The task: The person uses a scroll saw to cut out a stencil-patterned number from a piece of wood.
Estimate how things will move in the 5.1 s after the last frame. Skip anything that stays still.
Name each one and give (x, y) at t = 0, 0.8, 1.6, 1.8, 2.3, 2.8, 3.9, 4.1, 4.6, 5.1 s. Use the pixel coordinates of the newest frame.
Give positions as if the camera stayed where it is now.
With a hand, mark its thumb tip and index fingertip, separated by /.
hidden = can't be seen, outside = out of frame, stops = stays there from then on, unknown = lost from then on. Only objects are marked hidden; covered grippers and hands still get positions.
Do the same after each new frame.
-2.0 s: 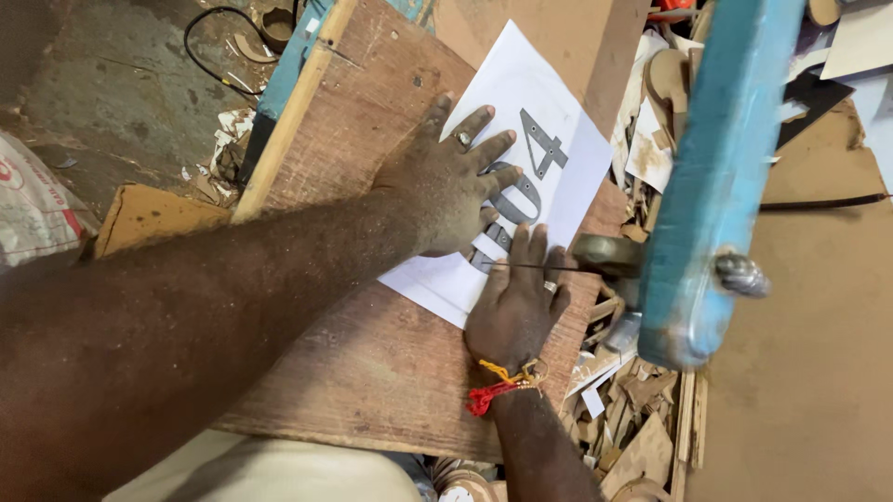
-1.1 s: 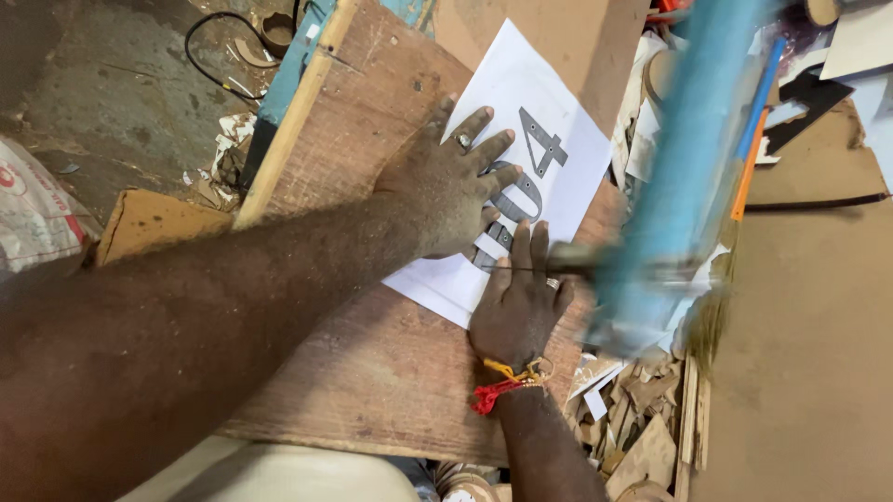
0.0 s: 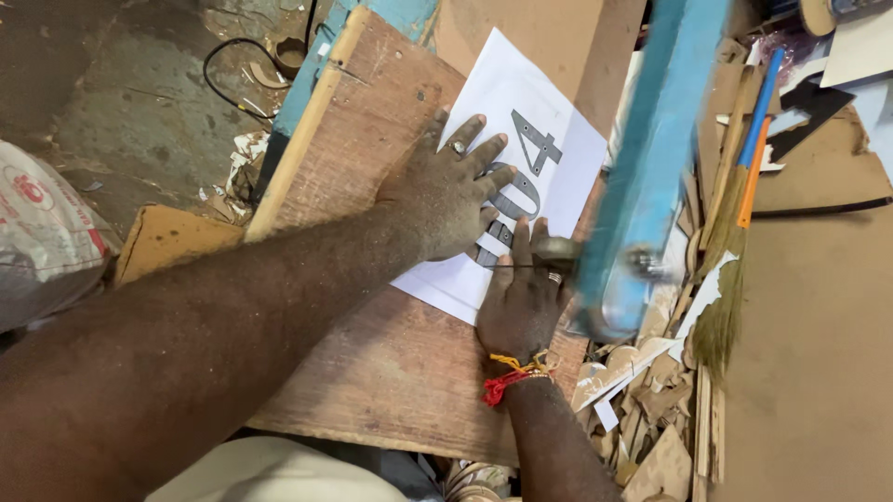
white stencil sheet printed 004: (512, 194) (518, 196) (524, 215) (525, 227) (519, 220) (523, 229) (513, 296) (509, 296) (508, 297) (498, 296)
left hand: (494, 212)/(508, 163) (484, 222)/(483, 167) (483, 212)/(485, 164) (487, 206)/(489, 160) (483, 203)/(483, 147) (491, 202)/(494, 151) (503, 222)/(515, 178) (505, 220)/(517, 178) (507, 216)/(519, 174) (511, 210)/(521, 169)
right hand: (504, 259)/(523, 220) (503, 273)/(524, 233) (502, 299)/(525, 261) (498, 311)/(523, 273) (502, 305)/(522, 268) (497, 314)/(523, 277) (432, 385)/(486, 284) (428, 381)/(483, 285) (425, 377)/(486, 280) (411, 373)/(480, 277)

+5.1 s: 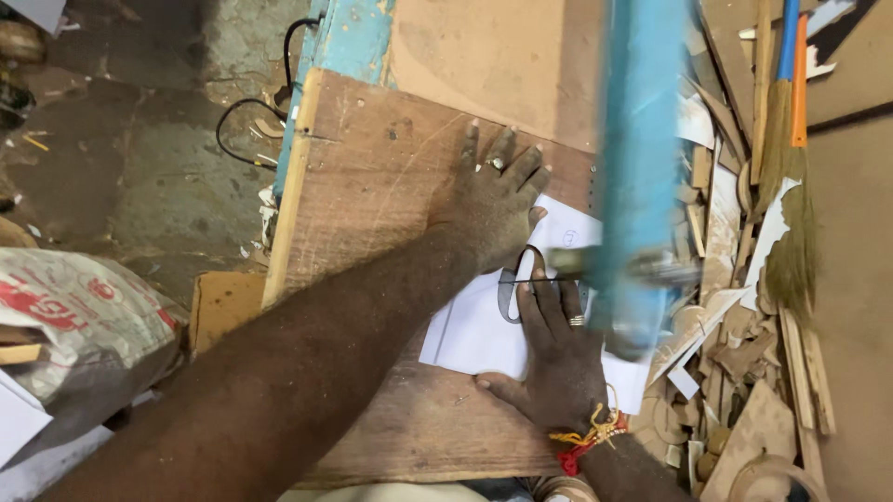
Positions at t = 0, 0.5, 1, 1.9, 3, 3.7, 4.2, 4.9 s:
left hand: (541, 210)/(543, 164) (541, 206)/(543, 160) (543, 203)/(548, 159) (543, 197)/(549, 154) (543, 202)/(544, 160) (548, 194)/(549, 152) (549, 191)/(550, 147) (537, 181)/(544, 141)
right hand: (479, 387)/(525, 282) (480, 379)/(529, 288) (464, 372)/(526, 284) (457, 369)/(526, 281) (479, 377)/(530, 282) (474, 373)/(529, 280) (471, 369)/(529, 282) (446, 359)/(520, 275)

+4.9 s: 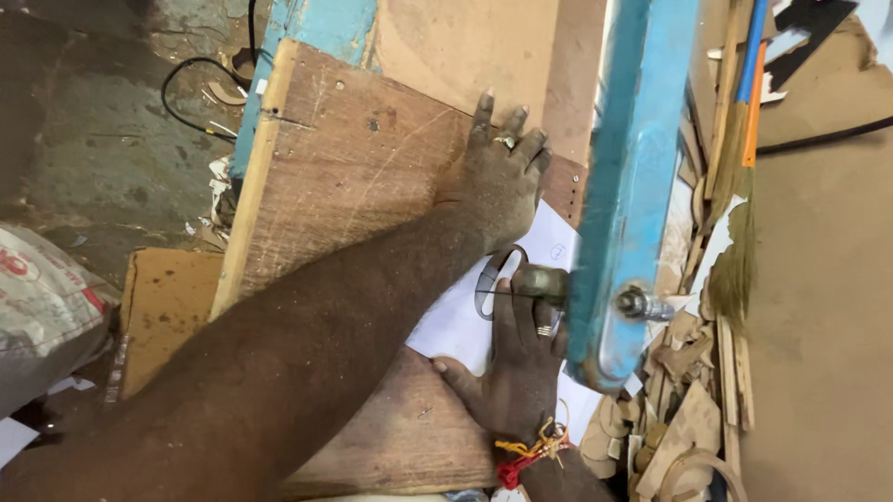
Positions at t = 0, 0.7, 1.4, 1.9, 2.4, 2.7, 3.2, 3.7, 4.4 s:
white stencil sheet printed 004: (527, 310) (525, 311) (523, 311) (522, 314) (522, 314) (519, 319) (514, 320) (517, 324) (524, 341)
left hand: (535, 185)/(543, 144) (538, 179)/(551, 141) (541, 176)/(551, 141) (543, 179)/(554, 142) (548, 179)/(557, 145) (549, 182)/(562, 150) (548, 188)/(569, 150) (563, 187)/(573, 143) (465, 242)/(466, 188)
right hand: (432, 361)/(513, 280) (422, 351)/(505, 282) (420, 348)/(502, 282) (419, 343)/(503, 278) (413, 337)/(502, 275) (418, 338)/(502, 273) (417, 332)/(502, 278) (426, 333)/(506, 277) (488, 311)/(525, 273)

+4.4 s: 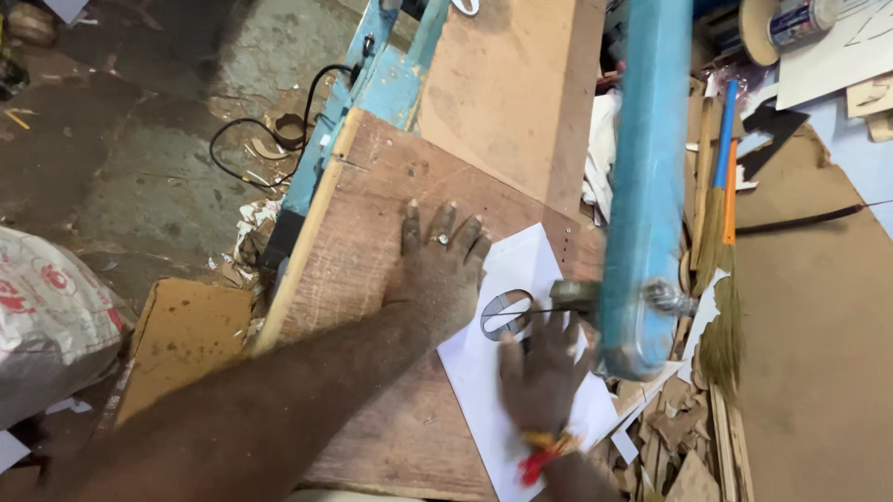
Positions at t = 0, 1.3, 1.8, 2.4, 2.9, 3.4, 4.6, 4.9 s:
white stencil sheet printed 004: (527, 363) (519, 370) (517, 370) (514, 369) (504, 371) (493, 378) (475, 382) (471, 382)
left hand: (480, 270)/(482, 227) (482, 256)/(487, 215) (484, 254)/(488, 212) (485, 247)/(493, 207) (491, 243)/(497, 207) (491, 240)/(500, 204) (495, 232)/(508, 200) (500, 230)/(510, 196)
right hand: (496, 337)/(529, 306) (515, 326)/(534, 283) (512, 325)/(535, 283) (508, 326)/(535, 287) (504, 329)/(534, 290) (494, 332)/(522, 300) (484, 335)/(518, 303) (485, 337)/(517, 308)

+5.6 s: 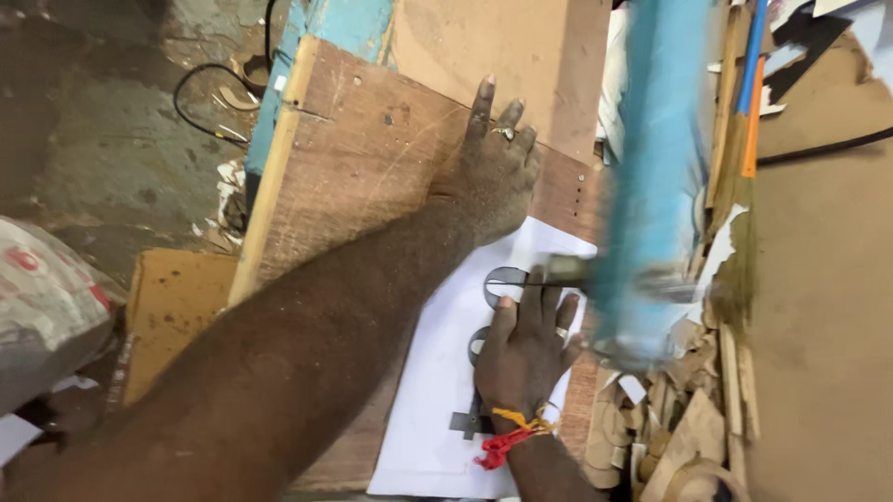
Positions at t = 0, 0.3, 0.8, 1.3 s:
right hand: (505, 304)/(539, 273) (505, 311)/(540, 278) (508, 311)/(538, 284) (512, 314)/(536, 291)

